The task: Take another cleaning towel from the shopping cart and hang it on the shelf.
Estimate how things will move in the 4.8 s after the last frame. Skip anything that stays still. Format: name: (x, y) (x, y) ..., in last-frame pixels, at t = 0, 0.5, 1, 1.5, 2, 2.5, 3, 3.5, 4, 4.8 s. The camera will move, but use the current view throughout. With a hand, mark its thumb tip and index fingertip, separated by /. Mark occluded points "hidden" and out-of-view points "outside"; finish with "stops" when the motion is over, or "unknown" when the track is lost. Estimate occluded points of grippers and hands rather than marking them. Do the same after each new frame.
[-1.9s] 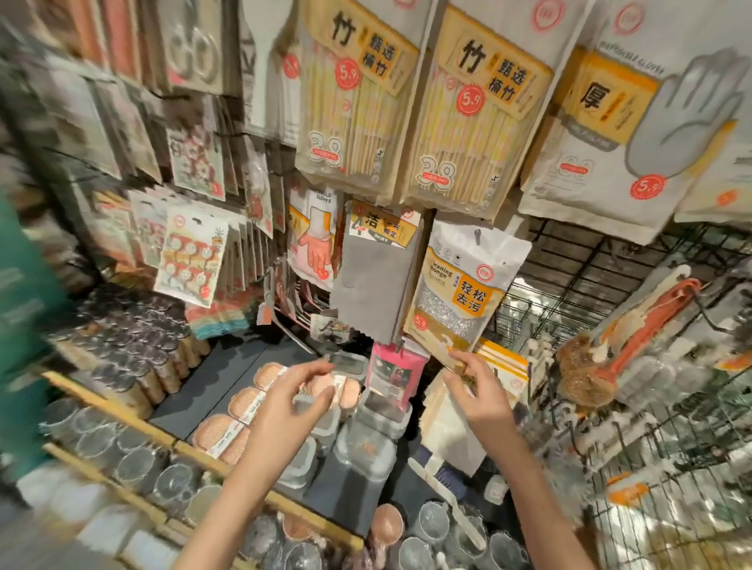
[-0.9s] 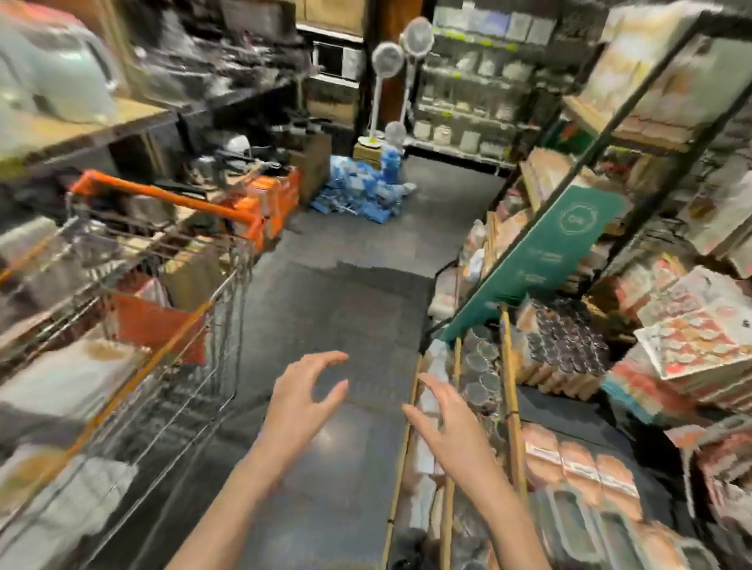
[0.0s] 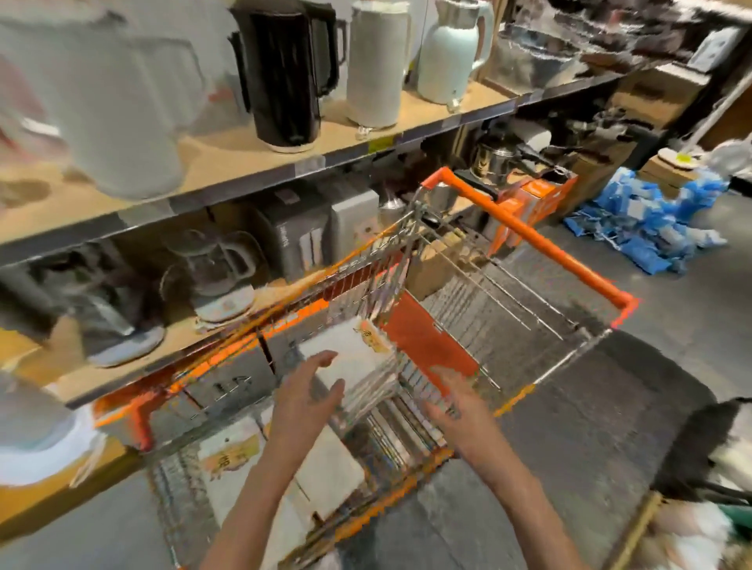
white cleaning towel pack with yellow label: (320, 467) (320, 467) (320, 467) (310, 453) (286, 423) (255, 437) (246, 455) (252, 478) stops
left hand: (343, 381)/(339, 355) (265, 399)/(247, 375) (275, 422)/(254, 409) (271, 429)/(245, 418) (277, 412)/(246, 404) (228, 431)/(199, 431) (215, 428)/(190, 423) (232, 462)/(192, 455) (231, 463)/(190, 459) (230, 464)/(187, 458)
right hand: (411, 396)/(422, 370) (304, 397)/(310, 376) (284, 411)/(281, 392) (289, 430)/(283, 411) (284, 410)/(269, 396) (229, 403)/(236, 392) (251, 449)/(249, 433) (239, 450)/(247, 416) (234, 456)/(239, 419) (235, 468)/(235, 421)

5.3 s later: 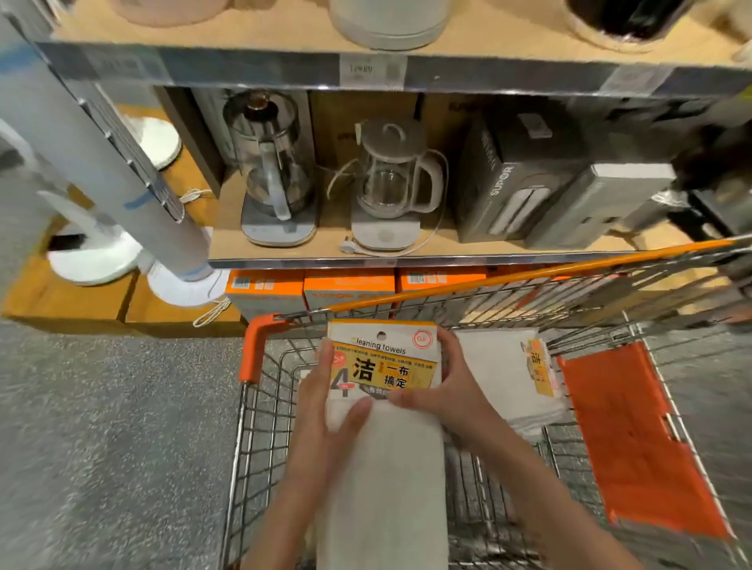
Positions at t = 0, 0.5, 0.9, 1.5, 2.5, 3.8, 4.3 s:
white cleaning towel pack with yellow label: (385, 452) outside hidden hidden hidden hidden hidden
left hand: (374, 397)/(329, 337) outside unknown
right hand: (389, 405)/(415, 337) outside unknown

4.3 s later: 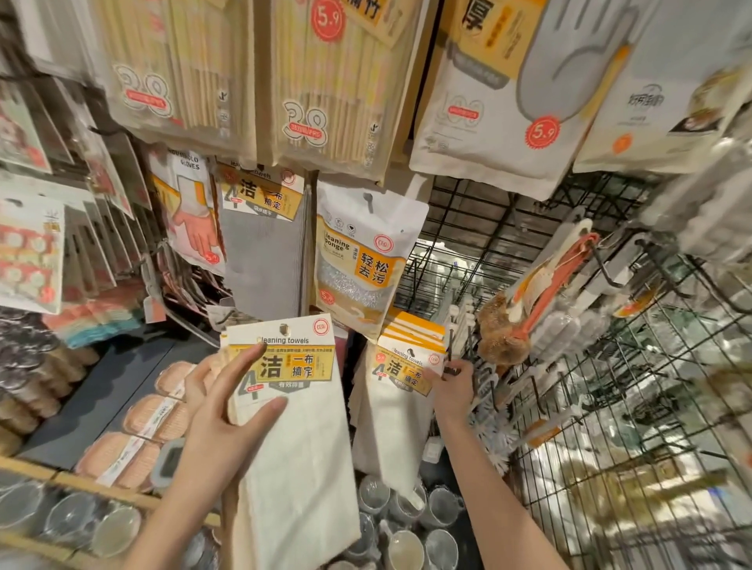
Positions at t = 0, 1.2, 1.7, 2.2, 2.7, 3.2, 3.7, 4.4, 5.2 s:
white cleaning towel pack with yellow label: (399, 411) (411, 390) (411, 390) hidden hidden hidden hidden hidden hidden
white cleaning towel pack with yellow label: (294, 447) (322, 515) (308, 533) (328, 518) (365, 482) (390, 449) (397, 423) (399, 399) (390, 456)
white cleaning towel pack with yellow label: hidden hidden hidden (261, 424) (274, 488) (275, 467) (281, 466) (293, 472) (311, 519)
left hand: (286, 400)/(271, 348) (306, 463)/(291, 395) (303, 470)/(243, 387) (303, 456)/(289, 395) (278, 433)/(259, 372) (274, 420)/(257, 364) (269, 418)/(253, 366) (286, 430)/(271, 372) (305, 450)/(269, 377)
right hand: (424, 371)/(444, 368) (345, 407)/(356, 369) (346, 441)/(375, 385) (377, 415)/(399, 378) (409, 412)/(427, 387) (425, 391)/(442, 371) (424, 378)/(442, 366) (423, 371)/(442, 367) (343, 405)/(357, 363)

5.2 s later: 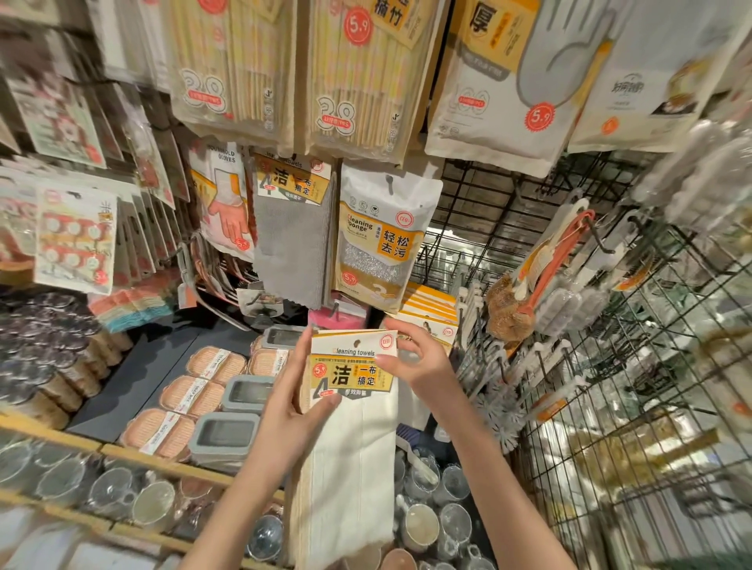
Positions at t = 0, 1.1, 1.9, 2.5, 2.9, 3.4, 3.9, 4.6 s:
white cleaning towel pack with yellow label: (349, 447) (392, 423) (417, 381) (418, 376) (413, 380) (407, 357) (411, 356) (412, 316)
white cleaning towel pack with yellow label: hidden (312, 410) (318, 394) (323, 393) (323, 393) (332, 392) (343, 406) (359, 414)
left hand: (341, 393)/(314, 325) (314, 373)/(300, 323) (301, 365)/(290, 316) (304, 368)/(291, 319) (302, 370)/(287, 322) (307, 371)/(297, 322) (328, 378)/(315, 322) (340, 388)/(338, 338)
right hand: (372, 357)/(382, 323) (438, 360)/(442, 344) (441, 343)/(442, 330) (448, 335)/(447, 330) (445, 329)/(446, 327) (437, 321)/(451, 319) (431, 319)/(438, 313) (394, 350)/(391, 336)

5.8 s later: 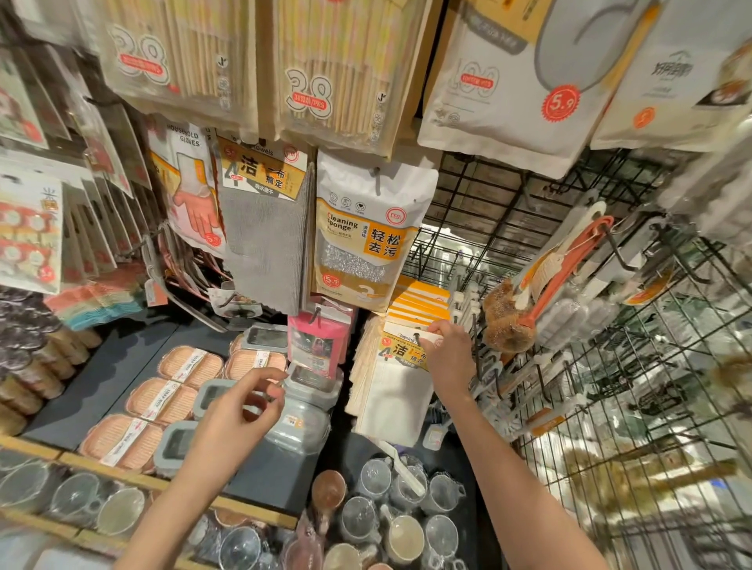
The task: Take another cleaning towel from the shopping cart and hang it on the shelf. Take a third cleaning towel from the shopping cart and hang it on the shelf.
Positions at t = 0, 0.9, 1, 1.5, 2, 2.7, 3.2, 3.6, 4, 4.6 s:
white cleaning towel pack with yellow label: (397, 385) (394, 373) (391, 379) (392, 403) stops
left hand: (280, 402)/(289, 382) (257, 415)/(261, 392) (247, 423)/(252, 396) (71, 521)/(61, 464) unknown
right hand: (421, 338)/(427, 333) (421, 333)/(427, 322) (405, 336)/(414, 324) (190, 437)/(197, 378) unknown

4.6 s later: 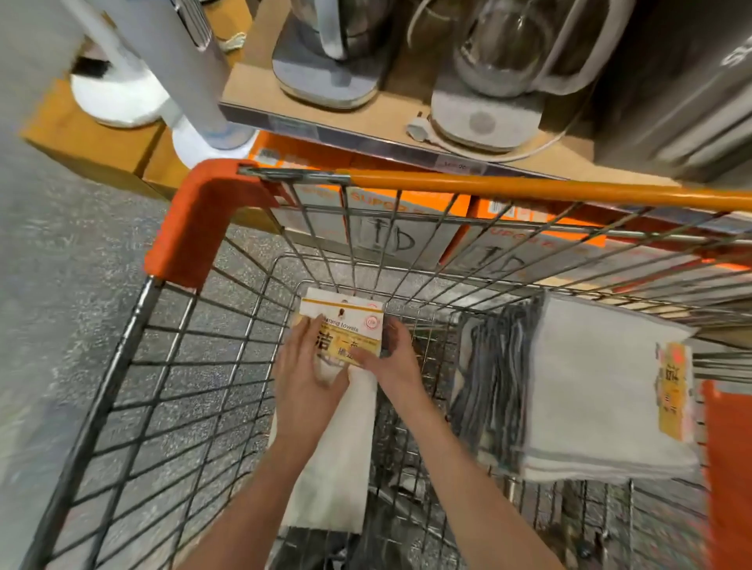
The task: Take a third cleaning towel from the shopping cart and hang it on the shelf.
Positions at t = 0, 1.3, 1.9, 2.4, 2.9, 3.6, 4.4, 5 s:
left hand: (347, 366)/(316, 315) (460, 427)/(403, 267) unknown
right hand: (353, 360)/(381, 324) (454, 403)/(523, 284) unknown

